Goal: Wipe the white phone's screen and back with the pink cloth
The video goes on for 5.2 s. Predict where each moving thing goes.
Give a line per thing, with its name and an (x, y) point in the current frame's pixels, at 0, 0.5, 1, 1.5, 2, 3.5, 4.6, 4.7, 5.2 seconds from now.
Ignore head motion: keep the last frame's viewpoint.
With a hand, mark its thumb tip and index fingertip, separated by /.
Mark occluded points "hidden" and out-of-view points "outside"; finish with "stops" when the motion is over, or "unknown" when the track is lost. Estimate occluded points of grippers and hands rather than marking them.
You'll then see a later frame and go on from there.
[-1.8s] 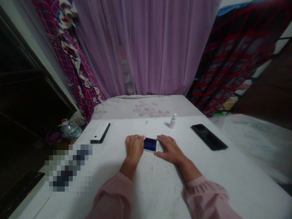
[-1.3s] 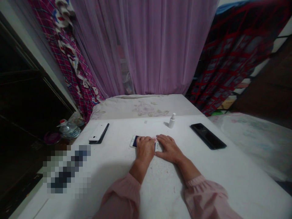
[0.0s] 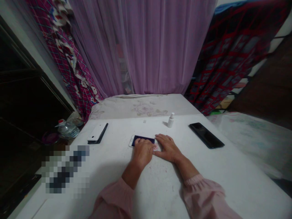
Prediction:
small pink cloth: (155, 147) (156, 142) (154, 140) (146, 139) (154, 140) (140, 139) (154, 147) stops
left hand: (153, 146)/(157, 147) (154, 142)/(157, 142) (153, 141)/(156, 141) (145, 138)/(147, 138) (153, 140)/(155, 140) (140, 139)/(142, 139) (153, 149)/(156, 147) (153, 148)/(155, 147) (150, 147)/(153, 147)

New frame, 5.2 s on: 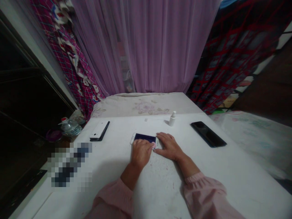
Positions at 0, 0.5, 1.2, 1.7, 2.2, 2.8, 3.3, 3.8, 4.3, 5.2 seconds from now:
small pink cloth: (153, 145) (152, 147) (154, 148) (143, 144) (158, 144) (153, 142) (141, 135) (154, 139) (141, 134) (149, 147)
left hand: (151, 145)/(154, 145) (149, 146)/(154, 146) (153, 147)/(157, 146) (143, 144)/(146, 143) (158, 144)/(160, 143) (152, 142)/(154, 141) (141, 135)/(142, 135) (153, 138)/(154, 138) (142, 134)/(143, 134) (148, 147)/(150, 148)

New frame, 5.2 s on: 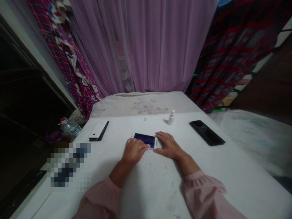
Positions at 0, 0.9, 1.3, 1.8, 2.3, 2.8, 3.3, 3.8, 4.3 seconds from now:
small pink cloth: (148, 147) (137, 133) (150, 135) (130, 135) (150, 135) (154, 136) (142, 132) (135, 130) (135, 130)
left hand: (147, 147)/(149, 147) (136, 132)/(137, 132) (150, 135)/(151, 136) (130, 135)/(133, 133) (149, 137)/(150, 135) (154, 138)/(155, 138) (142, 134)/(143, 134) (135, 132)/(136, 132) (135, 132)/(136, 132)
right hand: (154, 151)/(154, 136) (155, 151)/(154, 136) (155, 151)/(154, 137) (154, 149)/(154, 135) (156, 143)/(153, 141) (155, 142)/(152, 140) (155, 142)/(153, 142) (155, 142)/(154, 143) (156, 141)/(152, 138)

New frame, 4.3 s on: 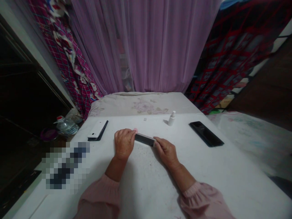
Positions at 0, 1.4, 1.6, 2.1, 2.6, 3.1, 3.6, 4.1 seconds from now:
small pink cloth: (136, 130) (141, 132) (137, 130) (133, 129) (137, 130) (147, 134) (153, 136) (148, 134)
left hand: (135, 132)/(136, 132) (141, 133)/(142, 133) (137, 132)/(138, 132) (132, 130)/(134, 130) (136, 132)/(137, 131) (147, 135)/(148, 135) (153, 138)/(154, 138) (148, 136)/(149, 136)

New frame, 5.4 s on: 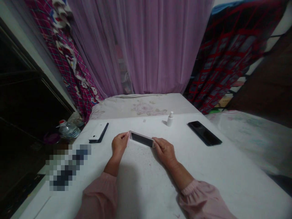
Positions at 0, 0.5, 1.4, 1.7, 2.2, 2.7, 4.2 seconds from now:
white smartphone: (142, 139) (143, 139) (145, 139) (146, 140) (146, 144) (146, 143) (149, 134)
small pink cloth: (129, 134) (129, 138) (131, 138) (131, 139) (131, 139) (131, 139) (153, 129)
left hand: (128, 133)/(129, 134) (129, 138)/(130, 139) (130, 138)/(131, 139) (130, 139)/(131, 138) (131, 139)/(132, 138) (131, 138)/(132, 138) (154, 131)/(154, 131)
right hand: (155, 142)/(151, 138) (155, 141)/(151, 138) (157, 140)/(154, 137) (158, 140)/(155, 135) (152, 153)/(151, 143) (153, 154)/(152, 145) (159, 136)/(157, 135)

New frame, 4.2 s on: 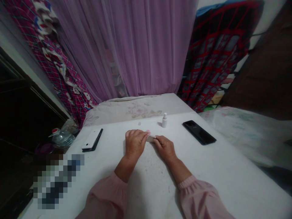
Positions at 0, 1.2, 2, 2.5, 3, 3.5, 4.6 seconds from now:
small pink cloth: (148, 133) (132, 132) (149, 135) (153, 136) (138, 133) (129, 131) (150, 136)
left hand: (148, 134)/(148, 134) (133, 133)/(133, 132) (147, 136)/(148, 136) (153, 137)/(153, 138) (138, 134)/(139, 133) (130, 132)/(131, 132) (150, 137)/(151, 137)
right hand: (155, 139)/(152, 138) (151, 146)/(149, 144) (155, 141)/(153, 139) (155, 141)/(153, 137) (154, 141)/(152, 140) stops

